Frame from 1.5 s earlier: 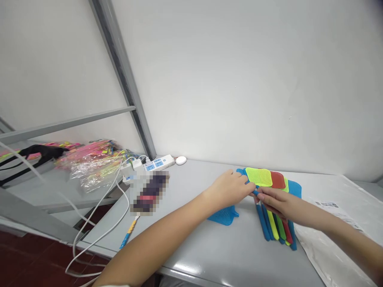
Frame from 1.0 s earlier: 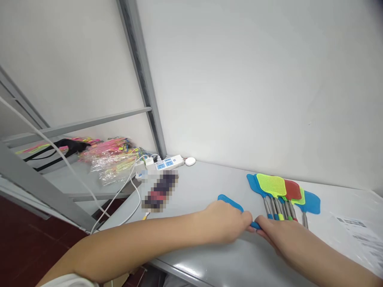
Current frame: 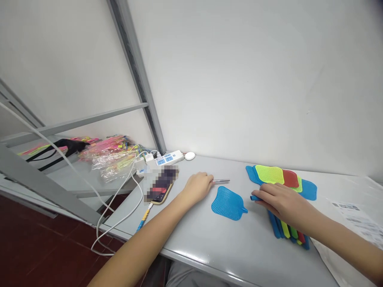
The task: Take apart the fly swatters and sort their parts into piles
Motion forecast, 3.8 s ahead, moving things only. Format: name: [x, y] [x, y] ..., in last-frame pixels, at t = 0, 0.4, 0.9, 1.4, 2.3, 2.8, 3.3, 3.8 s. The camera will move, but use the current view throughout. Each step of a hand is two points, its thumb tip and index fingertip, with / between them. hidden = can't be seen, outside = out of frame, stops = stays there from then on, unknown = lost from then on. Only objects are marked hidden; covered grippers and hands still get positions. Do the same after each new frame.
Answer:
blue fly swatter head: [228, 203] [228, 203] [216, 196] [192, 186] [178, 184] [184, 189] stops
metal swatter rod: [217, 182] [234, 177] [215, 177] [215, 177] [215, 177] [215, 181] [219, 181] [231, 181]
blue handle grip: [256, 198] [246, 197] [235, 181] [232, 186] [230, 189] [234, 190] [240, 190] [239, 188]
left hand: [215, 182]/[211, 184] [230, 177]/[232, 176] [208, 198]/[215, 194] [211, 199]/[210, 193] [195, 192]/[195, 191] [228, 200]/[231, 190] [245, 193]/[244, 183] [238, 189]/[243, 187]
right hand: [257, 202]/[252, 198] [244, 199]/[246, 200] [232, 182]/[232, 177] [230, 186]/[232, 186] [229, 190]/[230, 188] [247, 214]/[243, 199] [295, 182]/[293, 182] [283, 191]/[280, 191]

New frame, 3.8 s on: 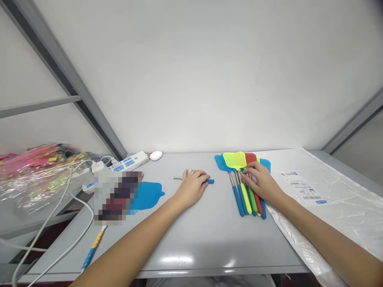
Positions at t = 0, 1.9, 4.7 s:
blue handle grip: [208, 181] [193, 188] [193, 188]
neon yellow fly swatter head: [235, 160] [188, 177] [184, 192]
metal swatter rod: [241, 177] [218, 179] hidden
left hand: [206, 182]/[211, 179] [154, 161]/[173, 164] [154, 195]/[164, 191]
right hand: [244, 176]/[242, 176] [220, 186]/[212, 178] unknown

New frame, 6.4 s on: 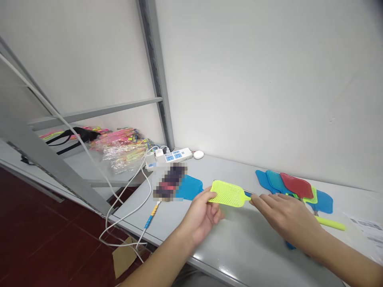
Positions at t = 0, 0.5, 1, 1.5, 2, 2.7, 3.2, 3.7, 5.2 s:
neon yellow fly swatter head: [228, 194] [241, 192] [239, 206] [228, 200] [227, 200] [236, 195] [232, 197] [235, 194] [190, 189]
metal swatter rod: [278, 208] [285, 207] [291, 207] [274, 226] [282, 212] [291, 202] [289, 199] [286, 191] [219, 187]
neon yellow handle grip: [330, 223] [334, 216] [336, 209] [315, 247] [333, 225] [342, 209] [346, 202] [337, 189] [234, 179]
left hand: [217, 193]/[221, 191] [226, 192]/[227, 186] [228, 204]/[234, 203] [221, 191]/[225, 186] [217, 193]/[218, 184] [226, 199]/[223, 214] [221, 196]/[207, 208] [223, 194]/[230, 206] [195, 213]/[200, 200]

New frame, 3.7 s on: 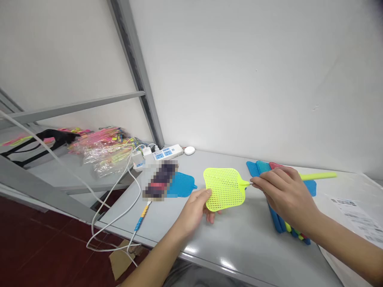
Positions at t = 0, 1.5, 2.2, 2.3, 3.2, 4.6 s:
metal swatter rod: [221, 182] [221, 182] hidden hidden hidden [228, 172]
blue handle grip: [235, 188] [235, 188] [235, 188] [235, 188] [235, 188] [242, 179]
neon yellow fly swatter head: [224, 189] [181, 187] [183, 188] [184, 189] [181, 187] [180, 185]
metal swatter rod: [272, 181] [210, 183] [213, 187] [215, 188] [208, 183] [268, 176]
neon yellow handle grip: [318, 175] [225, 173] [230, 184] [232, 185] hidden hidden
left hand: [212, 190]/[219, 201] [186, 211]/[190, 197] [189, 209]/[192, 194] [189, 209]/[192, 196] [187, 207]/[189, 193] [243, 182]/[247, 178]
right hand: [262, 183]/[253, 183] [203, 187]/[192, 187] [200, 190]/[196, 193] [200, 191]/[198, 195] [194, 189]/[190, 184] [267, 174]/[267, 175]

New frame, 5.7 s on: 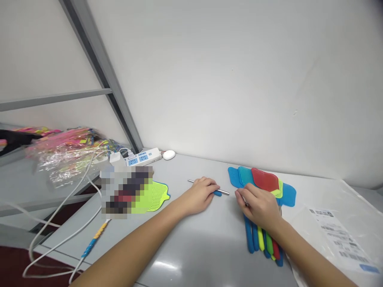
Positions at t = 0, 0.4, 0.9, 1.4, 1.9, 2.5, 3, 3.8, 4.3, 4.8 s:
blue handle grip: [216, 193] [216, 193] [213, 196] [210, 195] stops
metal swatter rod: [244, 200] [249, 202] [253, 204] [256, 208] [254, 193] [234, 188] [235, 198] [240, 203] [240, 195] [243, 175]
neon yellow handle grip: hidden hidden hidden hidden [227, 210] [210, 190] [216, 195] [225, 200] [222, 199] [225, 167]
left hand: [214, 193]/[223, 190] [216, 194]/[222, 191] [216, 199]/[221, 193] [222, 199]/[224, 189] [227, 204]/[232, 194] [215, 192]/[217, 190] [217, 202]/[213, 195] [227, 206]/[214, 200] [222, 195]/[214, 213] [228, 171]/[222, 166]
right hand: [239, 193]/[241, 199] [242, 196]/[242, 199] [244, 198]/[246, 199] [246, 202]/[243, 198] [271, 177]/[245, 164] [248, 169]/[227, 166] [226, 198]/[234, 208] [238, 203]/[243, 211] [246, 192]/[241, 200] unknown

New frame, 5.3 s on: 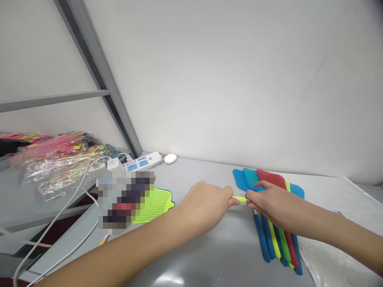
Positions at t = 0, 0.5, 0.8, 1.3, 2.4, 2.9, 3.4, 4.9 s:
metal swatter rod: [255, 202] [297, 180] [266, 185] [259, 186] hidden [211, 177] [216, 191] [221, 198]
neon yellow handle grip: [238, 199] [218, 219] [220, 209] [220, 208] [219, 203] [221, 208] stops
left hand: [236, 201]/[223, 205] [226, 209]/[224, 226] [223, 213]/[224, 211] [218, 205]/[219, 207] [214, 206]/[217, 202] [214, 208]/[217, 206] [215, 213]/[211, 180] [220, 216]/[219, 195]
right hand: [251, 205]/[261, 214] [312, 178]/[304, 180] [274, 181]/[266, 175] [266, 181]/[261, 177] [224, 175]/[224, 175] [216, 178]/[210, 178] [219, 190]/[220, 193] [237, 226]/[236, 199]

